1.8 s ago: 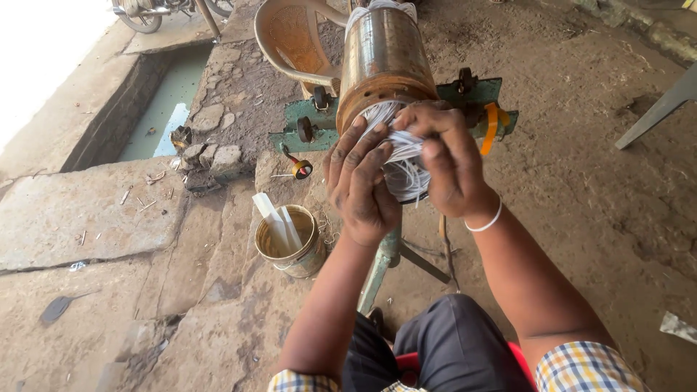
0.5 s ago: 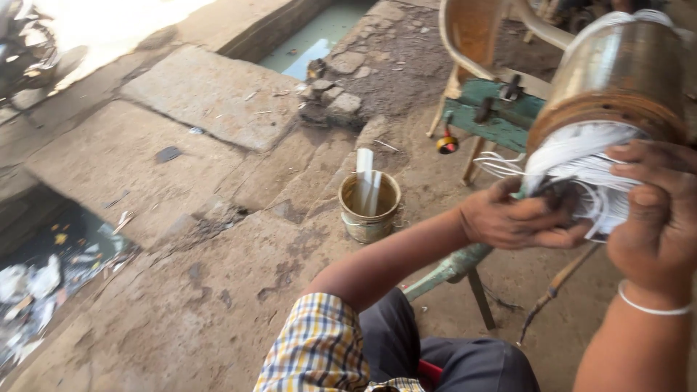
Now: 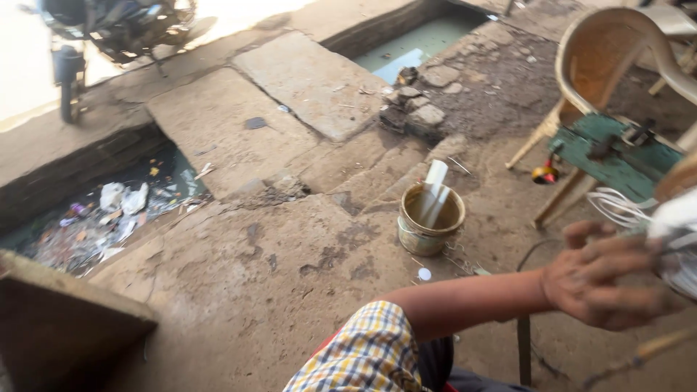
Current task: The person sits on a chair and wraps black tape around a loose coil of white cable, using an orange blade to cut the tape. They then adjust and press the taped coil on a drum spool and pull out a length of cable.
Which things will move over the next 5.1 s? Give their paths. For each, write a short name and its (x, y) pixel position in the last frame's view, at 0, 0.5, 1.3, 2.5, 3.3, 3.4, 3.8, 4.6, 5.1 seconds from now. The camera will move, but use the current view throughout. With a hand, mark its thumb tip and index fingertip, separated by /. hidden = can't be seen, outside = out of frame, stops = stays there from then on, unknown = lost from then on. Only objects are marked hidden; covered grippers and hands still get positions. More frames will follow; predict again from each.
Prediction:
white cable coil: (677, 240) outside outside outside outside outside outside outside outside
left hand: (690, 296)/outside outside (681, 238)/outside outside outside (693, 274)/outside (689, 272)/outside (696, 258)/outside (696, 261)/outside

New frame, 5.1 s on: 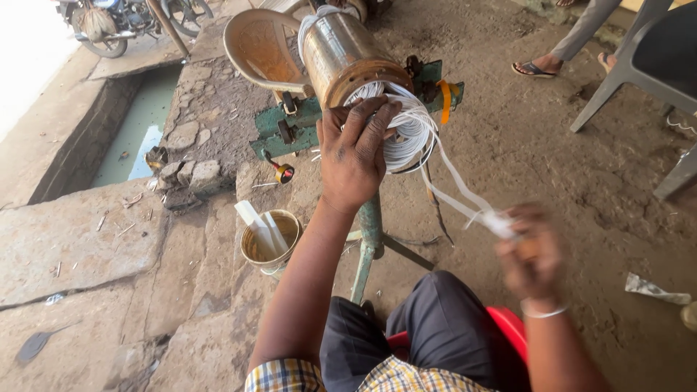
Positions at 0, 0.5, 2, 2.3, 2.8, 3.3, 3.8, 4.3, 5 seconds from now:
white cable coil: (403, 128) (407, 125) (397, 131) (396, 133) (392, 135) (402, 131) (403, 128) (403, 128) (389, 136)
left hand: (388, 131)/(395, 103) (398, 128)/(404, 99) (378, 132)/(389, 104) (371, 135)/(387, 107) (372, 130)/(383, 106) (386, 133)/(395, 105) (383, 133)/(396, 103) (390, 132)/(400, 100) (368, 147)/(391, 117)
right hand: (500, 240)/(508, 226) (603, 206)/(612, 187) (626, 212)/(512, 197) (630, 211)/(543, 205) (586, 272)/(593, 221) (628, 207)/(652, 207) (523, 301)/(521, 299) (428, 137)/(436, 103) (411, 130)/(399, 103)

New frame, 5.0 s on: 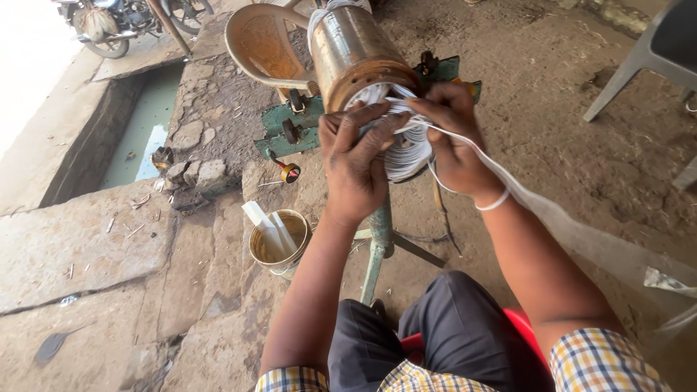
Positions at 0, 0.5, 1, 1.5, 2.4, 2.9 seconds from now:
white cable coil: (401, 136) (394, 135) (372, 129) (361, 135) (387, 125) (391, 117)
left hand: (379, 148)/(404, 116) (389, 149)/(383, 117) (411, 201)/(394, 156) (396, 191)/(388, 170) (360, 176)/(353, 153) (397, 139)/(371, 126)
right hand: (424, 129)/(411, 101) (405, 133)/(390, 110) (396, 132)/(383, 113) (384, 139)/(372, 118) (410, 110)/(395, 112) (419, 105)/(402, 99)

